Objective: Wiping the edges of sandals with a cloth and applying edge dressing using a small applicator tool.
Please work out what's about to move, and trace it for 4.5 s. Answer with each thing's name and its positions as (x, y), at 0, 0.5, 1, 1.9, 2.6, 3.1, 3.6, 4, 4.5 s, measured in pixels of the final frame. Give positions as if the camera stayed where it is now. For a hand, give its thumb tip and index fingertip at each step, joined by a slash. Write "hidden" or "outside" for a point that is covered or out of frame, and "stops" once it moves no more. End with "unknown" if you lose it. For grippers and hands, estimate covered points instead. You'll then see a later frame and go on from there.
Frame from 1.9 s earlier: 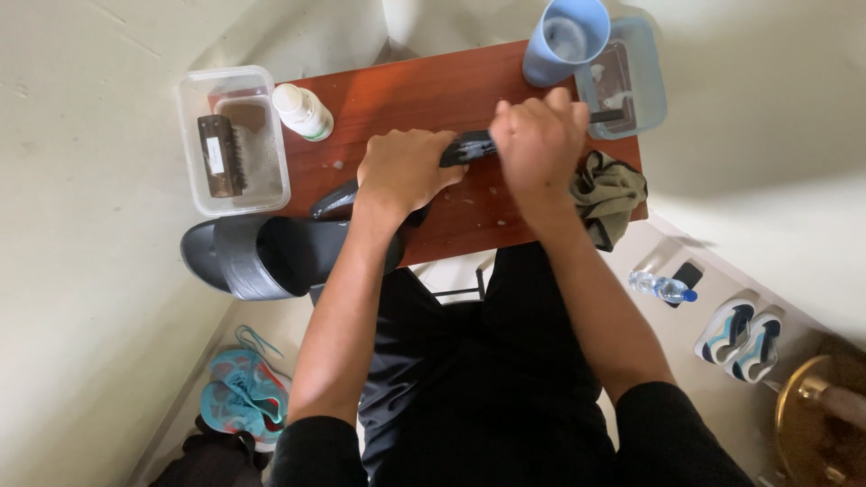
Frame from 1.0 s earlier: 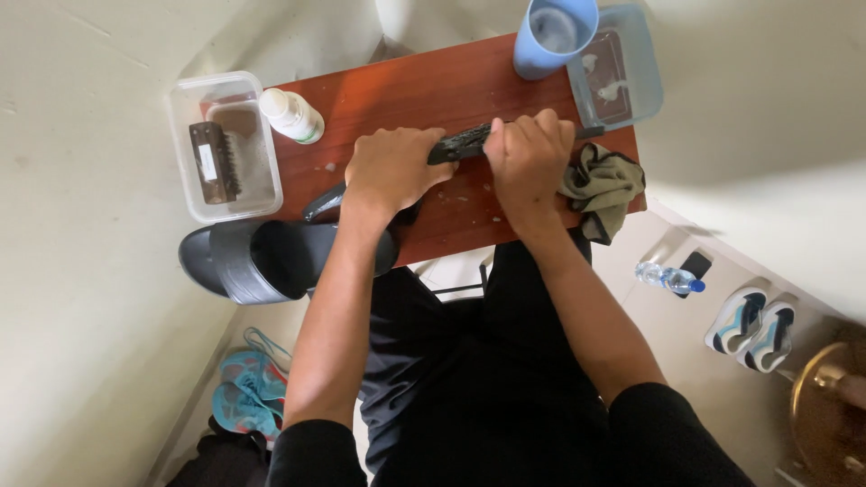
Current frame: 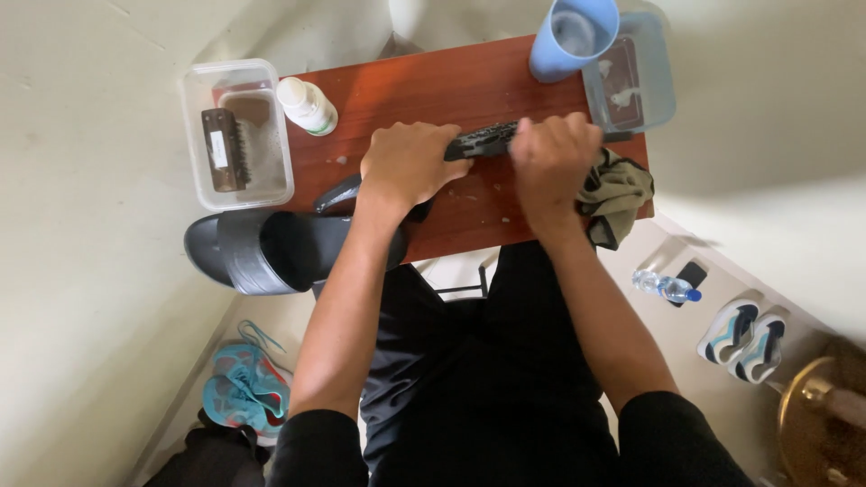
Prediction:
black slide sandal: (433, 158) (433, 158) (428, 158) (431, 157) (482, 178) (475, 185) stops
thin black applicator brush: (558, 142) (565, 140) (563, 142) (558, 134) (602, 138) (603, 136) (594, 150) (597, 156) (569, 163)
left hand: (466, 164)/(454, 138) (466, 164)/(452, 135) (467, 165)/(452, 136) (467, 165)/(454, 135) (521, 179)/(491, 156) (508, 180)/(486, 160) (509, 192)/(482, 170) (510, 190)/(483, 168) (512, 197)/(481, 167)
right hand: (529, 119)/(537, 149) (545, 112)/(548, 144) (547, 113)/(545, 142) (526, 105)/(533, 144) (572, 107)/(577, 143) (571, 110)/(577, 143) (565, 122)/(573, 154) (573, 130)/(579, 160) (542, 143)/(550, 171)

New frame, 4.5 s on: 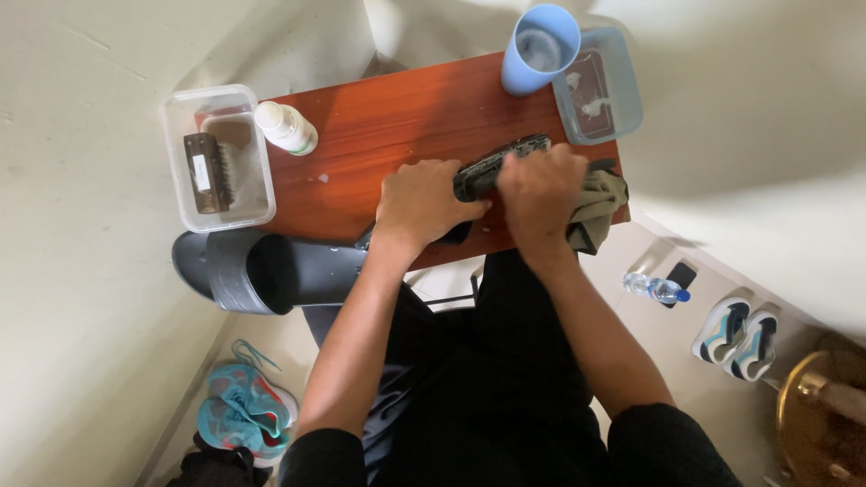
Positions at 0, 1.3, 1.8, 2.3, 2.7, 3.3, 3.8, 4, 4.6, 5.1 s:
thin black applicator brush: (541, 173) (537, 164) (558, 154) (570, 148) (536, 157) (564, 151) (574, 159) (590, 161) (557, 163) (534, 175)
left hand: (485, 208)/(456, 180) (486, 208)/(457, 188) (483, 204)/(454, 192) (481, 205)/(454, 188) (484, 205)/(454, 199) (486, 203)/(455, 179) stops
right hand: (514, 155)/(524, 181) (504, 145)/(517, 176) (525, 130)/(535, 161) (533, 123)/(544, 157) (504, 138)/(514, 165) (541, 124)/(546, 160) (559, 130)/(559, 167) (584, 131)/(574, 168) (533, 141)/(536, 170) (502, 158)/(513, 188)

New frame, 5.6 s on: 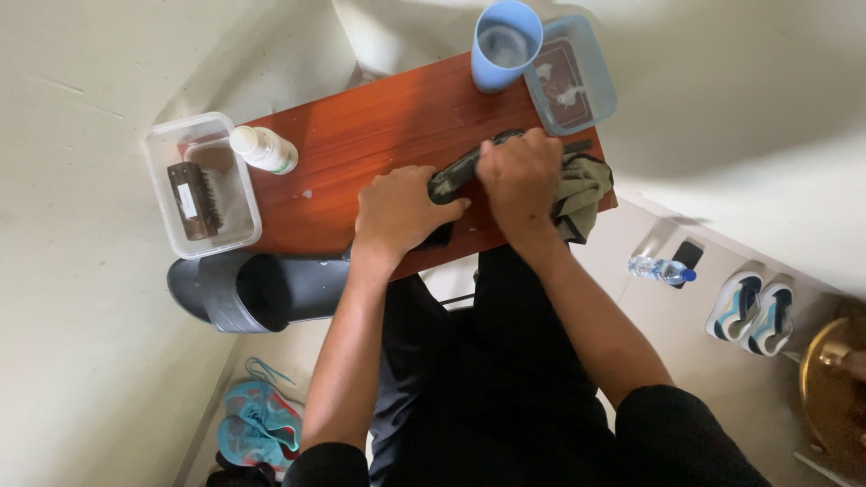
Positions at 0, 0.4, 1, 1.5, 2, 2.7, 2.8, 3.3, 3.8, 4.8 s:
thin black applicator brush: (521, 160) (513, 165) (554, 155) (559, 150) (571, 149) (568, 157) (561, 154) (556, 151) (525, 160) (503, 166)
left hand: (466, 207)/(437, 181) (466, 207)/(440, 185) (465, 203)/(435, 184) (462, 202)/(435, 184) (461, 201)/(433, 181) (461, 198)/(435, 182) stops
right hand: (488, 143)/(501, 170) (474, 150)/(493, 179) (527, 130)/(532, 161) (538, 123)/(537, 155) (557, 114)/(551, 156) (563, 123)/(551, 161) (557, 122)/(542, 159) (555, 123)/(541, 163) (507, 138)/(509, 173) (474, 148)/(490, 180)

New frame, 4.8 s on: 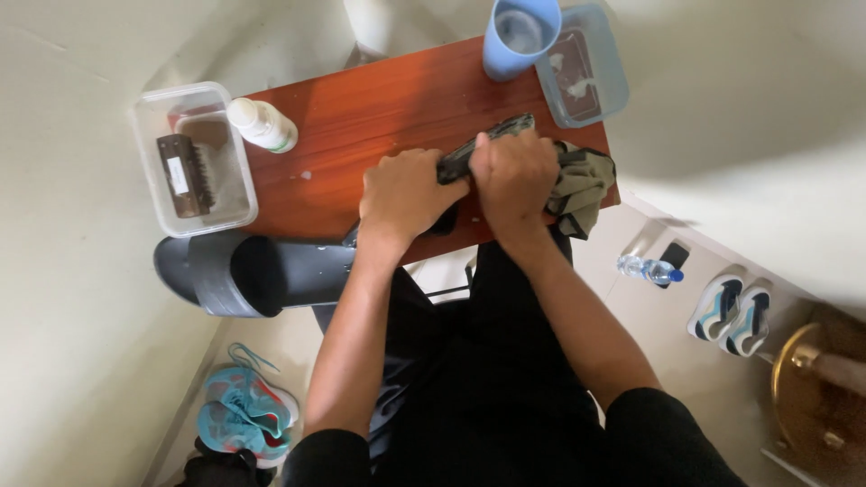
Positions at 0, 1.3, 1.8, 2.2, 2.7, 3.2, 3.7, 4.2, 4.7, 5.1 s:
black slide sandal: (433, 181) (441, 179) (463, 178) (498, 180) (472, 213) (471, 213) (451, 269) (471, 263) (470, 274) (471, 272)
thin black applicator brush: (511, 157) (586, 132) (600, 108) (565, 122) (566, 157) (581, 157) (623, 236) (586, 282) (585, 293) (590, 281)
left hand: (468, 180)/(443, 167) (474, 184)/(439, 171) (472, 189)/(456, 160) (506, 240)/(471, 203) (530, 238)/(447, 172) (551, 217)/(459, 160) (544, 283)/(490, 268) (531, 290)/(530, 271) (547, 287)/(535, 267) (526, 282)/(532, 272)
right hand: (483, 136)/(497, 170) (578, 96)/(571, 143) (612, 90)/(587, 140) (551, 118)/(543, 161) (558, 105)/(530, 140) (578, 154)/(564, 175) (631, 198)/(610, 235) (588, 237)/(593, 277) (582, 246)/(596, 289) (597, 235)/(602, 281)

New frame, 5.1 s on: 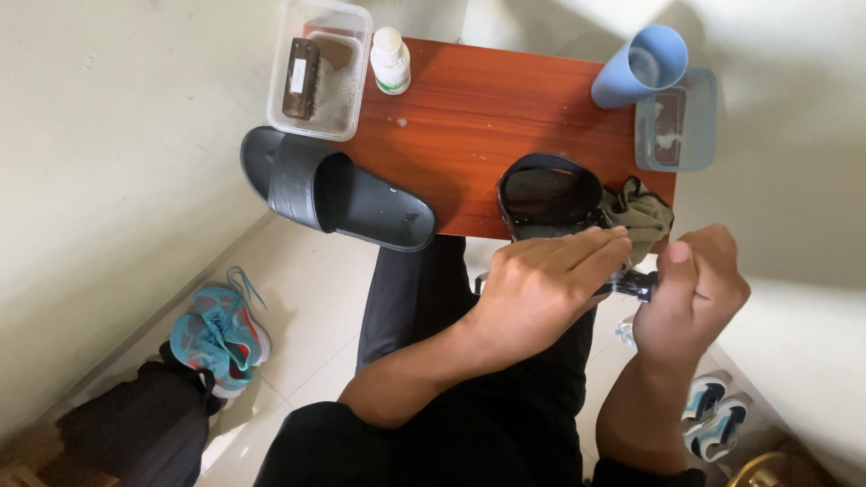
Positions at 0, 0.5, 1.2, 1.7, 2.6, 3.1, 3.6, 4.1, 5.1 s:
black slide sandal: (555, 233) (554, 231) (545, 232) (542, 237) (542, 236) (543, 238) (537, 238) (525, 239) (528, 236)
thin black applicator brush: (652, 283) (645, 279) (609, 264) (597, 271) (606, 266) (619, 272) (603, 259) (593, 227) (595, 234)
left hand: (598, 260)/(620, 244) (591, 277)/(612, 237) (583, 283)/(583, 249) (566, 296)/(553, 268) (560, 298)/(556, 276) (564, 306)/(561, 280) (557, 309)/(548, 279) (538, 322)/(520, 292) (546, 316)/(531, 283)
right hand: (679, 239)/(659, 289) (669, 234)/(657, 289) (622, 218)/(614, 267) (594, 234)/(595, 280) (614, 231)/(609, 274) (616, 242)/(621, 289) (598, 229)/(601, 266) (589, 207)/(585, 236) (591, 212)/(588, 245)

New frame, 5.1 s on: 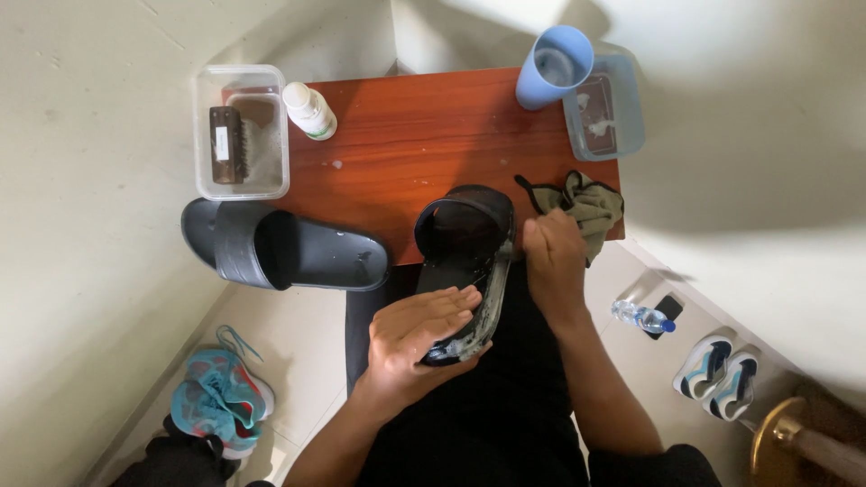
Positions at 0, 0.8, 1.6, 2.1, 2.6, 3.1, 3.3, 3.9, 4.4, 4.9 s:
black slide sandal: (461, 271) (460, 269) (467, 267) (481, 274) (481, 273) (473, 270) stops
thin black applicator brush: (541, 243) (542, 251) (552, 300) (598, 308) (586, 321) (569, 291) (565, 281) (548, 280) (545, 254) (547, 248)
left hand: (496, 345)/(470, 318) (497, 338)/(469, 319) (501, 342)/(483, 314) (529, 349)/(513, 327) (519, 320)/(516, 312) (514, 341)/(497, 317) (517, 346)/(495, 322) (511, 344)/(488, 320) (500, 343)/(473, 321) (507, 348)/(482, 329)
right hand: (533, 222)/(538, 255) (537, 225)/(544, 257) (532, 285)/(547, 317) (560, 284)/(584, 330) (549, 315)/(567, 351) (547, 274)/(562, 312) (541, 260)/(561, 293) (531, 257)/(538, 284) (537, 230)/(544, 261) (542, 225)/(547, 257)

